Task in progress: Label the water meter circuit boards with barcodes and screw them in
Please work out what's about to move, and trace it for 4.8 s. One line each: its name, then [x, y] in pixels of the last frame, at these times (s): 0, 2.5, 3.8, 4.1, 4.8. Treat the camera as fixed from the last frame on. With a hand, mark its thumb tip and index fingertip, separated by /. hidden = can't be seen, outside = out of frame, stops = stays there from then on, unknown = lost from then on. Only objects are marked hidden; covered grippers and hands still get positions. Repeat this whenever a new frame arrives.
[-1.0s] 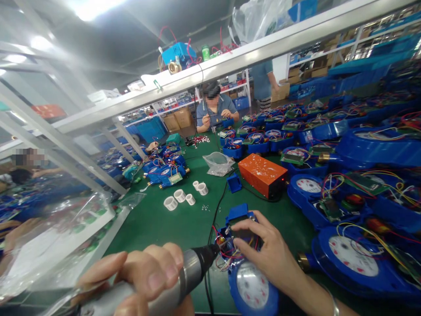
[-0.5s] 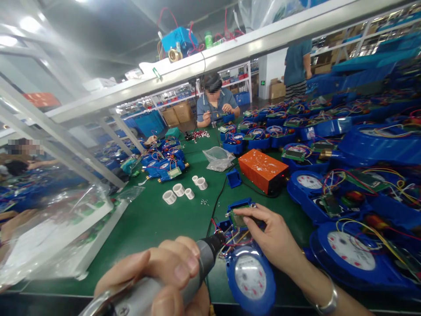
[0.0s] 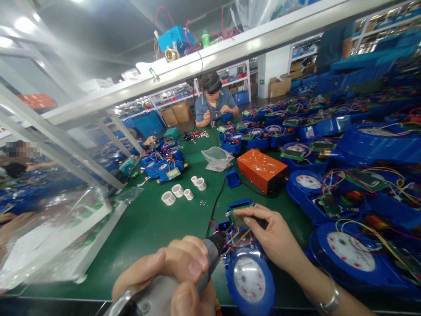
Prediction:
silver and black electric screwdriver: [174, 285] hidden hidden [111, 299] [137, 292]
blue water meter: [247, 262] hidden hidden [235, 259] [245, 260]

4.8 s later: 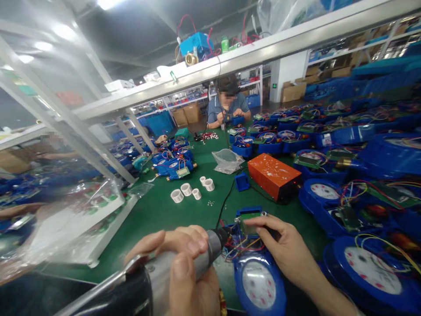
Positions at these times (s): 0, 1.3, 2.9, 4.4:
silver and black electric screwdriver: [164, 276] [177, 253] hidden hidden
left hand: [186, 254]/[157, 240] [153, 252]/[155, 270] unknown
right hand: [255, 224]/[243, 223] [262, 224]/[255, 234] [249, 234]/[244, 233] [251, 229]/[246, 234]

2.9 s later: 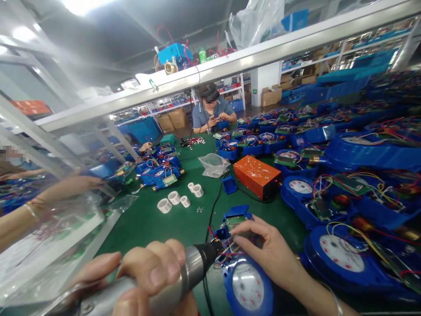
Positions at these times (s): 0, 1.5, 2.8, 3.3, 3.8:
right hand: [236, 237]/[232, 236] [238, 231]/[234, 237] [251, 217]/[242, 198] [253, 217]/[240, 204] [254, 216]/[241, 206]

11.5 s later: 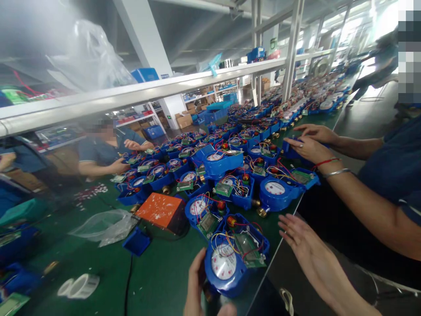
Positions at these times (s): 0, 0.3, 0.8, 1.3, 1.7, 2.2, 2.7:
blue water meter: hidden [233, 266] outside outside outside outside outside
green circuit board with display: hidden [248, 260] outside outside outside outside outside
right hand: [295, 223]/[286, 218] [265, 264]/[257, 249] outside outside/[201, 282] outside/[183, 255] outside/[185, 273] outside/[188, 278]

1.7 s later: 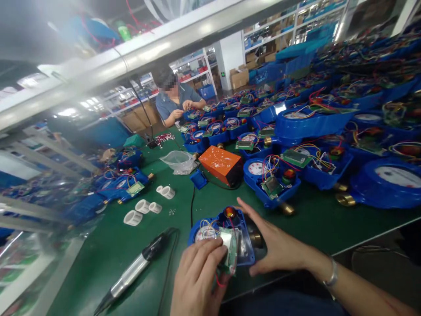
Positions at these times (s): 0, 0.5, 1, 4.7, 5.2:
blue water meter: [222, 241] [224, 244] [225, 238] [214, 237] [214, 237]
green circuit board with display: [228, 250] [202, 235] [207, 229] [213, 260] hidden
white barcode label roll: [143, 206] [143, 206] [143, 206] [145, 277] [195, 285]
left hand: [223, 269]/[227, 252] [191, 232]/[179, 222] [194, 226]/[188, 223] [140, 296]/[142, 304] outside/[198, 291]
right hand: [253, 275]/[240, 202] [239, 273]/[240, 215] [225, 279]/[243, 220] [218, 274]/[212, 257] [209, 295]/[203, 264]

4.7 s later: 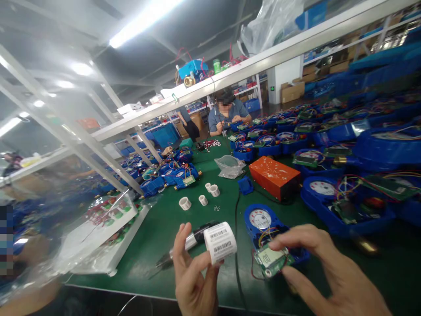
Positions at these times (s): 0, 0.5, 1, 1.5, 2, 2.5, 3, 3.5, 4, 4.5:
white barcode label roll: [220, 242] [270, 264] [279, 264] [280, 262] [276, 254] [270, 257] [193, 189] [198, 194] stops
small white barcode sticker: hidden hidden hidden hidden hidden [231, 226] [187, 174] [243, 211] [279, 224] [242, 256]
left hand: [212, 256]/[217, 261] [269, 292]/[265, 274] [271, 279]/[259, 266] [269, 273]/[269, 265] [267, 270]/[275, 269] [267, 278]/[225, 241] [198, 186]/[194, 180] [226, 220]/[237, 212] [271, 222]/[268, 220] [259, 288]/[238, 266]
right hand: [287, 268]/[282, 249] [280, 280]/[274, 251] [286, 275]/[274, 251] [288, 274]/[276, 259] [285, 270]/[276, 253] [278, 274]/[270, 233] [313, 254]/[304, 227] [279, 215]/[272, 210] [288, 217]/[289, 229] [321, 237]/[305, 222]

